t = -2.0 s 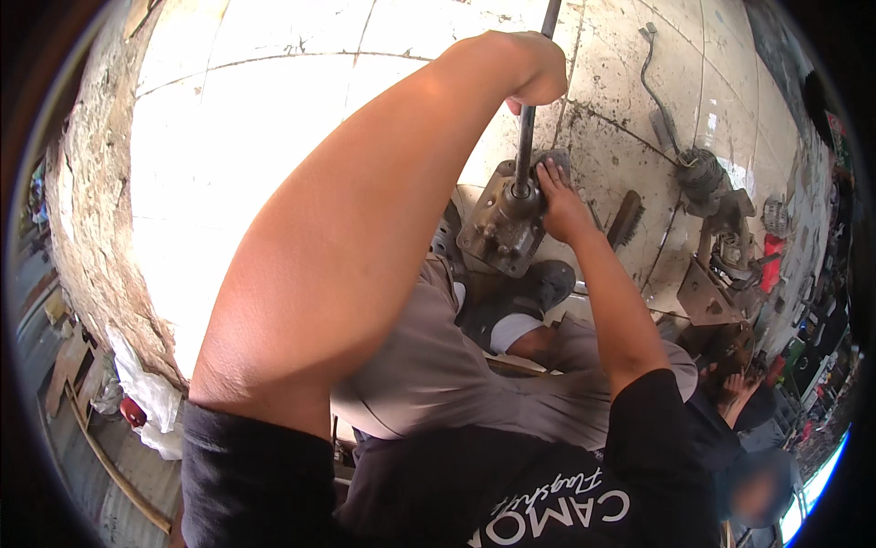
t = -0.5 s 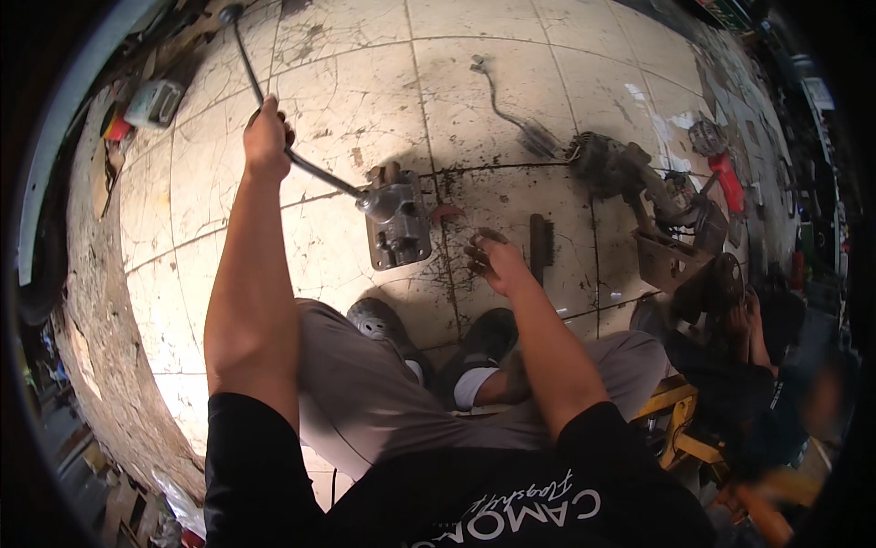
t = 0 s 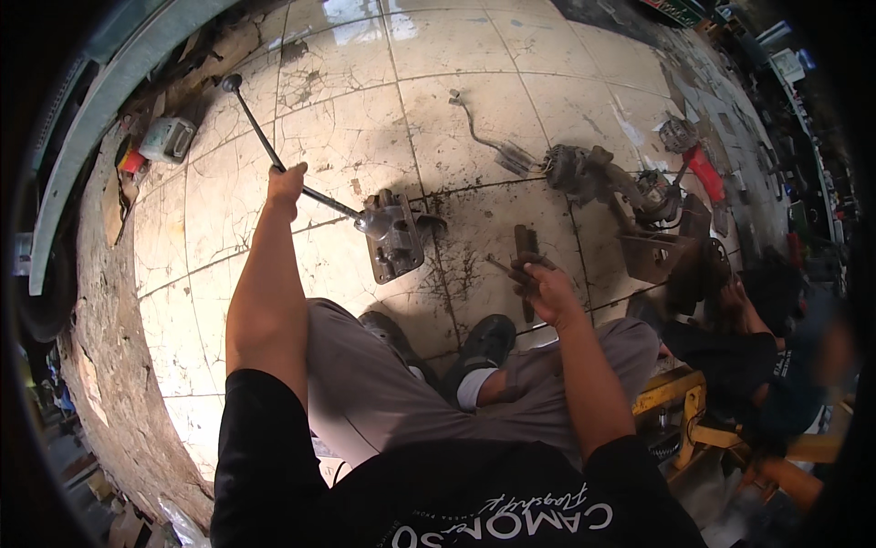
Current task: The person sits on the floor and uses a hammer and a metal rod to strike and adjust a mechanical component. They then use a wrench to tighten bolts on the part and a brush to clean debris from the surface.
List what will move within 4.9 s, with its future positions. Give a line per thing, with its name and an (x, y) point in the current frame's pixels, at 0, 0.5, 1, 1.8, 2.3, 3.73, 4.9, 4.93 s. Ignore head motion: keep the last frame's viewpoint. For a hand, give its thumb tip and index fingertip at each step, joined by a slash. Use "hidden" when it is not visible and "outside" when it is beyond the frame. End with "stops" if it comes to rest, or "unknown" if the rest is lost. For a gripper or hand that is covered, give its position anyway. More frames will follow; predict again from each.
wire brush: (526, 253) (526, 253) (522, 268) (576, 266) (576, 266) (583, 282) (526, 225) (528, 227)
alternator with bracket and cable: (582, 173) (582, 173) (582, 173) (582, 173) (584, 178) (505, 233) (493, 236) (493, 236)
left hand: (308, 163)/(284, 169) (326, 128)/(284, 114) (453, 176)/(440, 147) (481, 156)/(475, 139) (477, 154)/(471, 137) (495, 272)/(486, 216) (491, 269)/(477, 211) (492, 269)/(477, 211)
right hand: (529, 266)/(525, 256) (544, 230)/(539, 220) (531, 278)/(540, 255) (625, 203)/(606, 207) (628, 189)/(622, 191) (543, 308)/(554, 312) (521, 262)/(537, 253) (523, 261)/(539, 251)

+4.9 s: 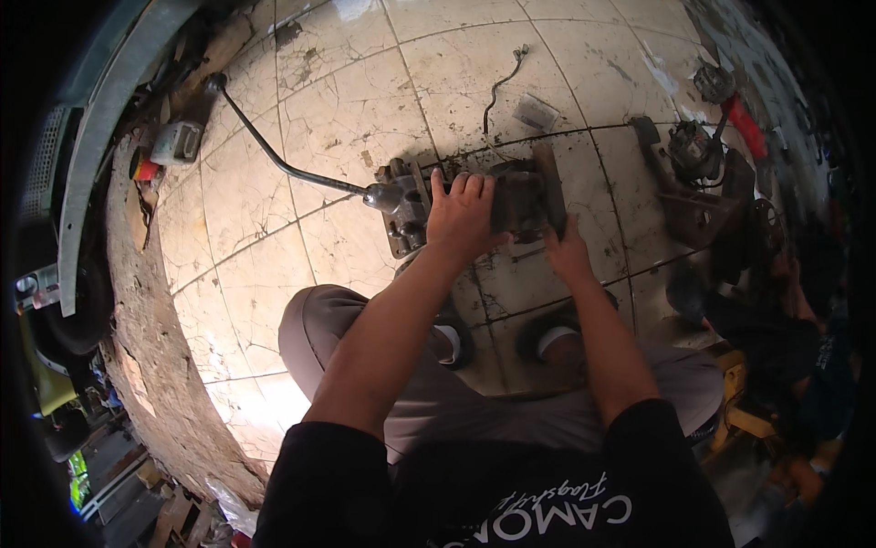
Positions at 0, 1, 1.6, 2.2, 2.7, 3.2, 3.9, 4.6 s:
wire brush: (550, 188) (551, 229) (572, 244) (569, 250) (587, 233) (597, 224) (590, 211) (585, 201)
alternator with bracket and cable: (512, 200) (513, 203) (516, 200) (519, 197) (516, 197) (538, 229) (534, 228) (530, 219)
left hand: (509, 238)/(488, 175) (503, 232)/(490, 170) (504, 231)/(489, 168) (505, 230)/(489, 168) (500, 235)/(482, 179) (487, 269)/(497, 249) (490, 259)/(499, 243) (500, 260)/(510, 232)
right hand: (547, 226)/(565, 214) (543, 264)/(551, 261) (554, 265)/(564, 266) (562, 268)/(568, 273) (576, 256)/(578, 262) (583, 241)/(583, 244) (581, 239)/(584, 238) (586, 241)/(604, 238)

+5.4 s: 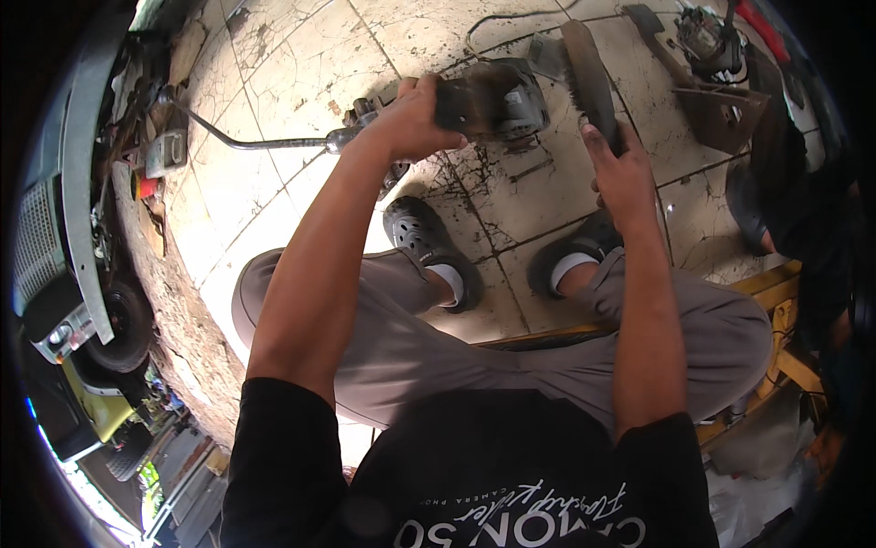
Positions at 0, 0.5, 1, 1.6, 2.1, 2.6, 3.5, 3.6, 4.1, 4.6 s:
wire brush: (590, 82) (589, 93) (579, 126) (574, 123) (571, 152) stops
alternator with bracket and cable: (493, 104) (490, 102) (489, 105) (452, 102) (473, 98) (483, 104) (525, 144) stops
small steel wrench: (530, 170) (530, 170) (530, 170) hidden hidden (543, 192) (564, 109) (558, 142) (598, 142) (590, 155)
left hand: (461, 146)/(436, 85) (446, 143)/(438, 73) (470, 159)/(447, 84) (509, 169)/(474, 97) (466, 162)/(448, 86) (491, 163)/(458, 118) (498, 221)/(503, 187) (499, 221)/(504, 187) (489, 212)/(496, 181) (470, 201)/(478, 174)
right hand: (588, 125)/(599, 132) (579, 127)/(589, 133) (573, 158)/(593, 165) (578, 169)/(602, 159) (549, 177)/(546, 165) (558, 196)/(561, 189) (586, 125)/(582, 112) (576, 143)/(574, 132) (613, 143)/(614, 141) (597, 157)/(593, 155)

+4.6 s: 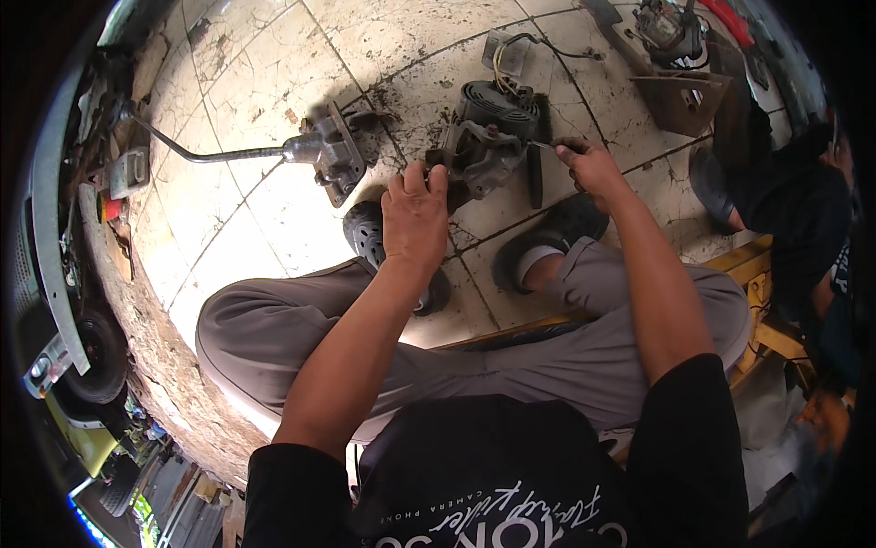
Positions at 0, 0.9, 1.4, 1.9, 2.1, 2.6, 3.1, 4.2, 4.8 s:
small steel wrench: (550, 147) (543, 144) (557, 137) (550, 107) (545, 99) (486, 83) (478, 81) (537, 12) outside
left hand: (431, 201)/(437, 172) (451, 208)/(456, 178) (448, 200)/(452, 174) (492, 209)/(496, 181) (501, 208)/(504, 177) (511, 207)/(513, 182) (509, 206)/(510, 181) (489, 205)/(495, 171) (472, 199)/(479, 173)
right hand: (557, 148)/(554, 147) (544, 151)/(544, 147) (560, 143)/(560, 132) (565, 113)/(562, 102) (551, 99)/(554, 93) (485, 73)/(504, 67) (472, 87)/(498, 76) (589, 33)/(580, 22) outside

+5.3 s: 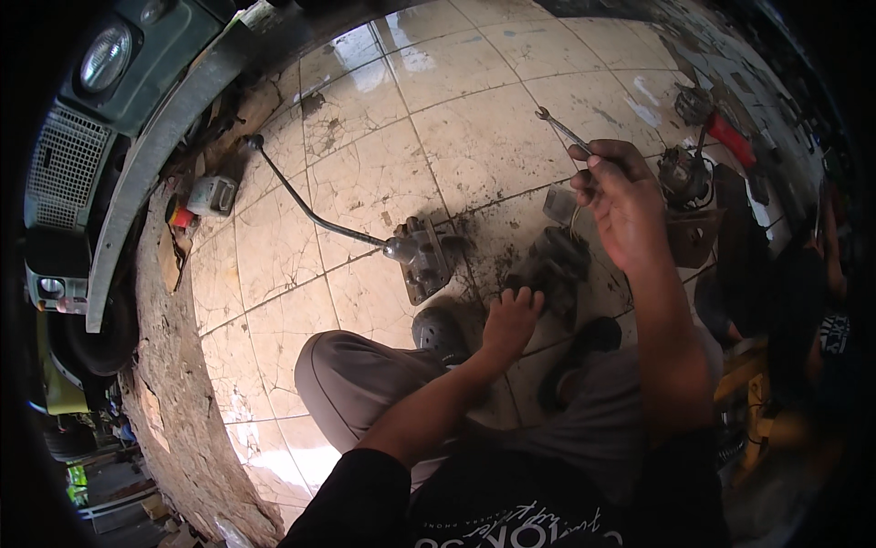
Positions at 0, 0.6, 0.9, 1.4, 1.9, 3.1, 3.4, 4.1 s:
small steel wrench: (567, 133) (572, 131) (567, 142) (563, 240) (553, 225) (538, 223) (535, 230) (539, 221)
left hand: (524, 315)/(534, 294) (525, 316)/(534, 296) (526, 312)/(534, 292) (526, 304)/(529, 290) (553, 308)/(555, 297) (549, 314)/(550, 302) stops
right hand: (597, 161)/(593, 147) (598, 161)/(597, 151) (596, 163)/(589, 152) (565, 233)/(570, 229) (547, 224)/(556, 216) (533, 232)/(543, 227) (532, 239)/(538, 233) (535, 230)/(543, 224)

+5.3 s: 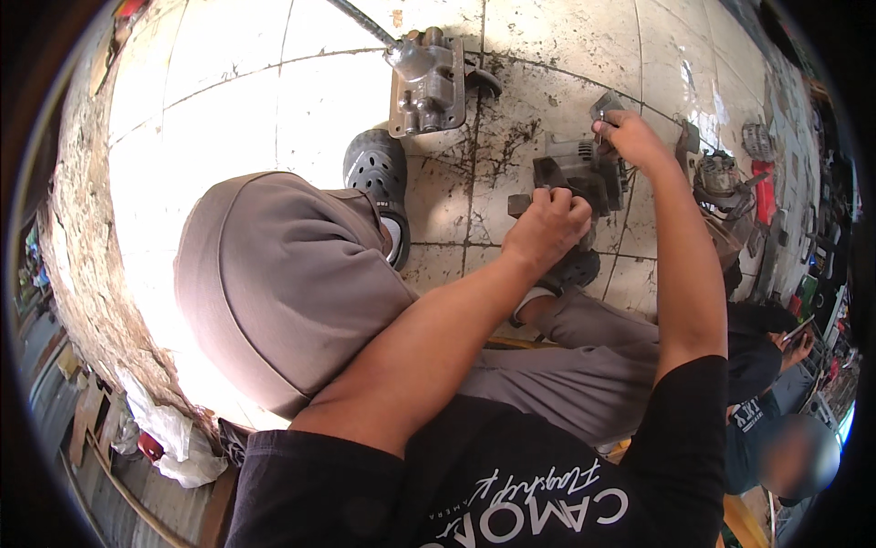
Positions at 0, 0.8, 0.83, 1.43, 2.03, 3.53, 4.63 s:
small steel wrench: (601, 126) (607, 134) (623, 134) (585, 121) (588, 128) (656, 172) (608, 178)
right hand: (593, 125)/(599, 134) (612, 134)/(611, 132) (623, 127)/(621, 128) (583, 124)/(590, 127) (586, 132)/(593, 132) (652, 146)/(646, 139) (609, 188)/(610, 175)

